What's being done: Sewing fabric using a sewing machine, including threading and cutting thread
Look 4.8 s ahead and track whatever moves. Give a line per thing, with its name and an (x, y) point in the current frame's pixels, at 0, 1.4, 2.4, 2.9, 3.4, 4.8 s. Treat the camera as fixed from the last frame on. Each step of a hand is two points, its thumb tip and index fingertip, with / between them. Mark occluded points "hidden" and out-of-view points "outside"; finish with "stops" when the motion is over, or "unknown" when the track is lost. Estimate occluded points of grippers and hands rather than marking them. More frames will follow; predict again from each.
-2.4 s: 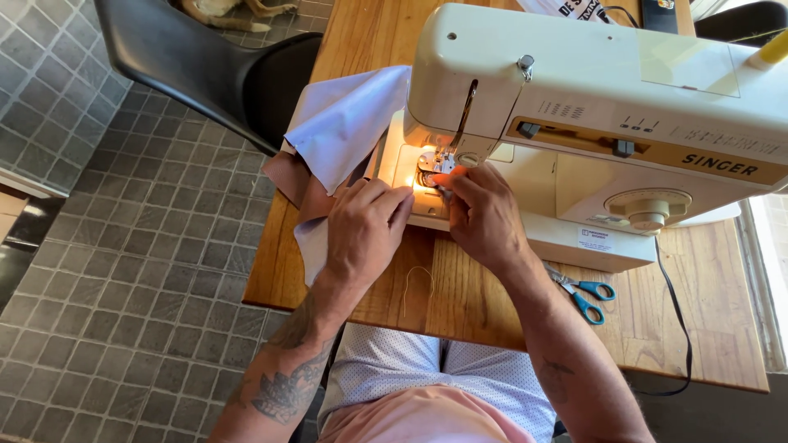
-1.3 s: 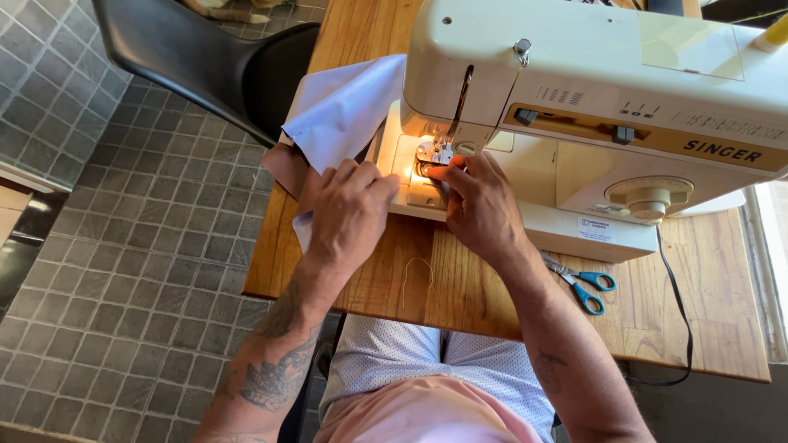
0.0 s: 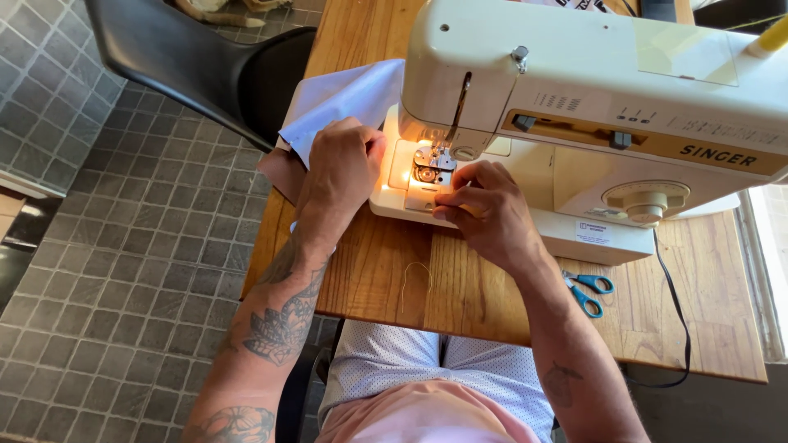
blue-handled scissors: (579, 289) (579, 289) (579, 289) (579, 289) (579, 289) (561, 280)
metal bobbin cover slide plate: (422, 199) (430, 181) stops
left hand: (378, 139)/(373, 154) (417, 189)/(429, 159) (412, 186)/(426, 156) (424, 161)/(422, 155) (417, 154)/(388, 158) (390, 144)/(383, 153)
right hand: (430, 206)/(438, 202) outside/(781, 104) unknown

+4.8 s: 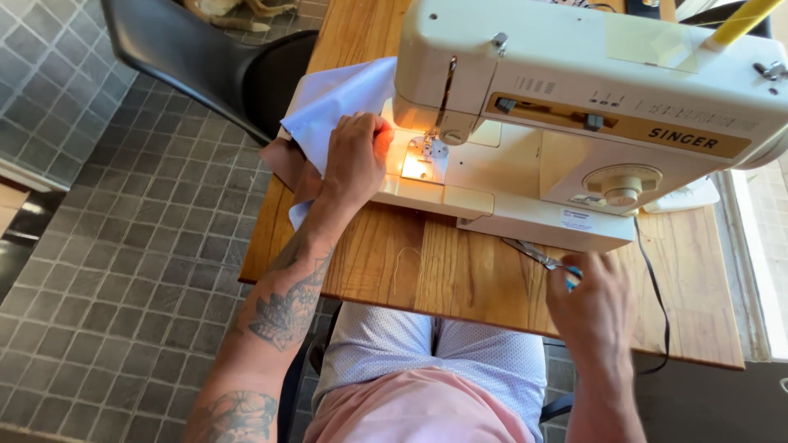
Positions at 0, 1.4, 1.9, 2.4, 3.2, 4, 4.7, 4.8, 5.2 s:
blue-handled scissors: (550, 263) (445, 157) (425, 174) (379, 277) (520, 279) (526, 275) (535, 268) stops
lavender and brown fabric piece: (320, 128) (320, 128) (320, 128) (320, 128) (320, 128) (320, 128) (329, 133) (323, 126) (273, 151)
left hand: (389, 130)/(382, 139) (393, 132)/(385, 138) (393, 130)/(385, 136) (381, 138)/(380, 132) (414, 157)/(416, 151) (413, 143)/(391, 133) (313, 96)/(303, 100) (290, 88)/(284, 93) (243, 134)/(233, 149)
right hand: (568, 267)/(578, 255) (456, 192)/(450, 188) (437, 198)/(428, 193) (389, 292)/(381, 281) (531, 296)/(522, 283) (539, 295)/(526, 278) (550, 285)/(537, 271) (554, 286)/(539, 271) (535, 275)/(517, 264)

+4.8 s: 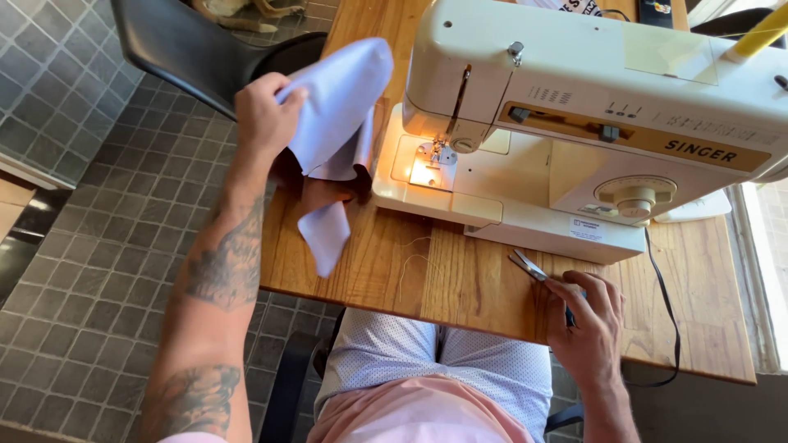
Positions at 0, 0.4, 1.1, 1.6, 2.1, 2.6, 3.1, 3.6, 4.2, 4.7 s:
blue-handled scissors: (543, 278) (544, 275) (566, 292) (566, 292) (566, 292) (566, 292) (566, 292) (566, 292) (559, 301) (581, 315)
lavender and brown fabric piece: (332, 129) (283, 156) (290, 271) (336, 298) (368, 291) (382, 295) (404, 316) (422, 316) stops
left hand: (300, 91)/(293, 95) (254, 138)/(243, 153) (242, 234)/(259, 231) (198, 220)/(262, 201) (184, 231)/(218, 190) (352, 245)/(349, 221) (383, 262)/(372, 265) (406, 294)/(410, 283) (396, 280)/(391, 288) (390, 277)/(392, 285)
right hand: (562, 296)/(547, 281) (543, 286)/(526, 274) (413, 262)/(426, 212) (437, 201)/(435, 233) (455, 203)/(456, 234) (450, 221)/(454, 252) (477, 272)/(497, 295) (488, 278)/(509, 292) (587, 317)/(583, 294) (608, 358)/(589, 324)

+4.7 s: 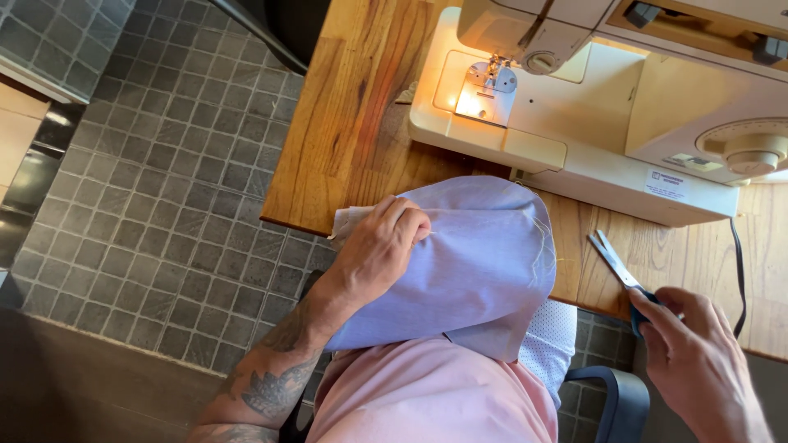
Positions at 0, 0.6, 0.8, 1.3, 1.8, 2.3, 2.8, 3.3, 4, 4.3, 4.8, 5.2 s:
blue-handled scissors: (628, 281) (531, 279) (486, 249) (453, 232) (506, 217) (501, 267) (519, 252) (546, 286) (658, 285) stops
lavender and brown fabric piece: (453, 266) (446, 270) (438, 277) (436, 277) (441, 269) (443, 276) (451, 280) (461, 287) (385, 297) (391, 276) (407, 271) (355, 326)
left hand: (416, 224)/(418, 233) (420, 222)/(414, 234) (425, 231)/(418, 231) (428, 227)/(418, 227) (415, 240)/(408, 202) (438, 298)/(431, 293) (449, 274)/(444, 271) (460, 252)/(448, 209) (354, 245)/(298, 269) (377, 225)/(343, 255) (390, 209)/(372, 248) (308, 302)/(298, 264)
right hand: (648, 328)/(634, 291) (562, 313)/(545, 272) (520, 281)/(496, 239) (488, 254)/(466, 231) (537, 250)/(515, 208) (497, 309)/(493, 271) (512, 290)/(508, 251) (542, 308)/(547, 267) (581, 273)/(582, 254) (473, 225)/(483, 223) (490, 256)/(487, 272) (392, 294)/(379, 283)

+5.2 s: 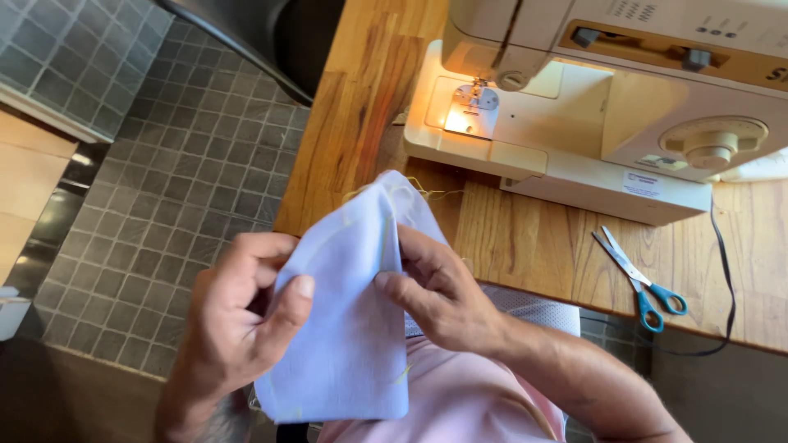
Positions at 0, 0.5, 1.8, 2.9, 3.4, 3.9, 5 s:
lavender and brown fabric piece: (351, 308) (321, 291) (384, 166) (408, 146) (413, 133) (391, 104) (390, 135)
left hand: (310, 286)/(302, 257) (285, 243)/(327, 156) (438, 80)/(430, 66) (467, 46)/(449, 34) (443, 38)/outside (471, 213)/(466, 121) (459, 206)/(464, 136)
right hand: (382, 276)/(373, 272) (343, 236)/(344, 208) (448, 183)/(448, 211) (493, 163)/(492, 144) (498, 155)/(468, 127) (491, 144)/(474, 124) (525, 163)/(503, 142)

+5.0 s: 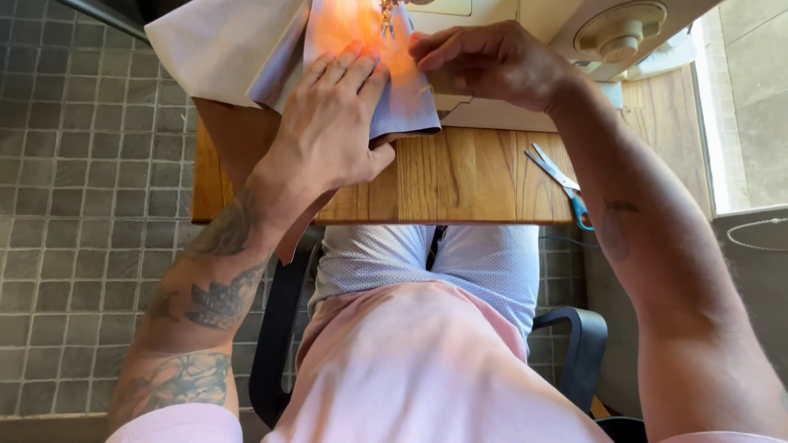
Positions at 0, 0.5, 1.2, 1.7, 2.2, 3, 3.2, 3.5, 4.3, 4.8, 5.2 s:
lavender and brown fabric piece: (302, 80) (297, 49) (294, 28) (290, 25) (290, 19) (292, 19) (293, 19) (291, 18) (293, 9) stops
left hand: (394, 148)/(384, 70) (384, 153)/(381, 65) (369, 140)/(379, 35) (376, 140)/(378, 37) (377, 129)/(377, 32) (376, 132)/(379, 34) (374, 131)/(379, 34) (372, 132)/(377, 33) (351, 94)/(369, 54) (359, 99)/(365, 46) (357, 99)/(365, 47)
right hand: (452, 89)/(425, 69) (436, 104)/(407, 69) (422, 77)/(394, 47) (453, 85)/(415, 41) (492, 44)/(494, 46) (476, 60)/(490, 62) (467, 55)/(485, 56) (458, 59)/(482, 61) (418, 76)/(402, 66) stops

